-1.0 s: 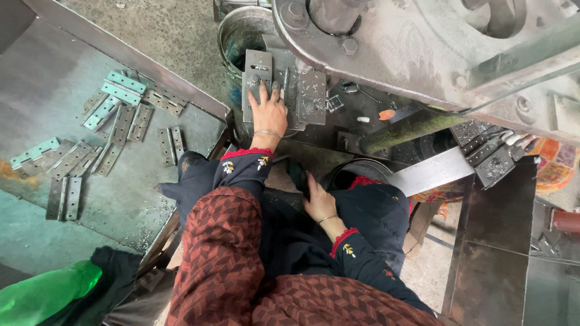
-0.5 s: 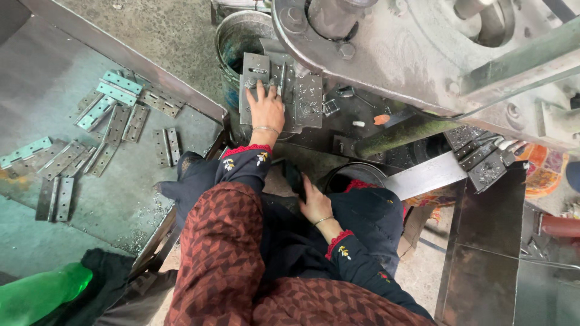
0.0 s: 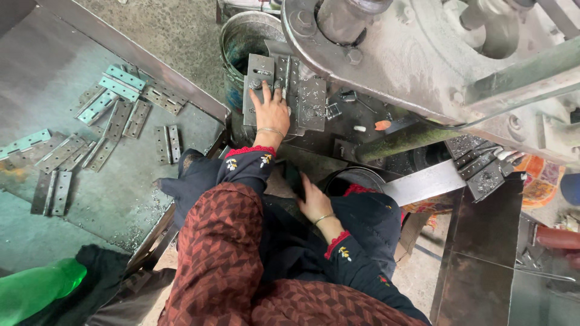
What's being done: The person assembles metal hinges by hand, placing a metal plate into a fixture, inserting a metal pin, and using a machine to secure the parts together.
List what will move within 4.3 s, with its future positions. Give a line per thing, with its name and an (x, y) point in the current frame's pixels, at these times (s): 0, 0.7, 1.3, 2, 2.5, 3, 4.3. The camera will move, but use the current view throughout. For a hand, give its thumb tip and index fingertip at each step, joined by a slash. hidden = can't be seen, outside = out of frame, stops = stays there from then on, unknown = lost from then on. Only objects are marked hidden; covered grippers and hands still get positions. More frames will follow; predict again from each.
steel hinge with holes: (168, 144) (163, 143) (166, 121) (277, 114) (281, 112) (281, 126) (402, 123)
black machine lever handle: (295, 180) (288, 183) (290, 179) (291, 176) (291, 174) (294, 169) (316, 194)
left hand: (285, 108)/(279, 99) (166, 146)/(154, 138) (162, 127)/(144, 107) (279, 134)/(271, 120) (280, 132)/(273, 122) (280, 141)/(273, 128) (275, 129)/(276, 117)
right hand: (297, 199)/(302, 173) (292, 197)/(296, 171) (293, 193)/(298, 168) (292, 193)/(298, 166) (293, 194)/(298, 166) (288, 168)/(297, 151) (402, 145)/(394, 148)

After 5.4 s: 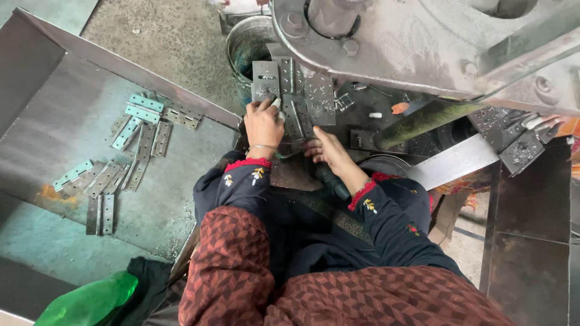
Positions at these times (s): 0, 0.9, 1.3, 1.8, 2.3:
steel hinge with holes: (295, 120) (291, 101) (290, 90) (290, 84) (290, 78)
steel hinge with holes: (292, 76) (287, 66) (286, 56) hidden hidden
black machine lever handle: (332, 182) (313, 177) (316, 165) stops
left hand: (279, 120)/(276, 107) (290, 119)/(284, 113) (288, 112)/(285, 103) (287, 107)/(285, 95) (289, 109)/(286, 98)
right hand: (316, 131)/(309, 139) (321, 195)/(323, 166) (320, 181)/(324, 159) (322, 187)/(327, 163) (321, 186)/(325, 162)

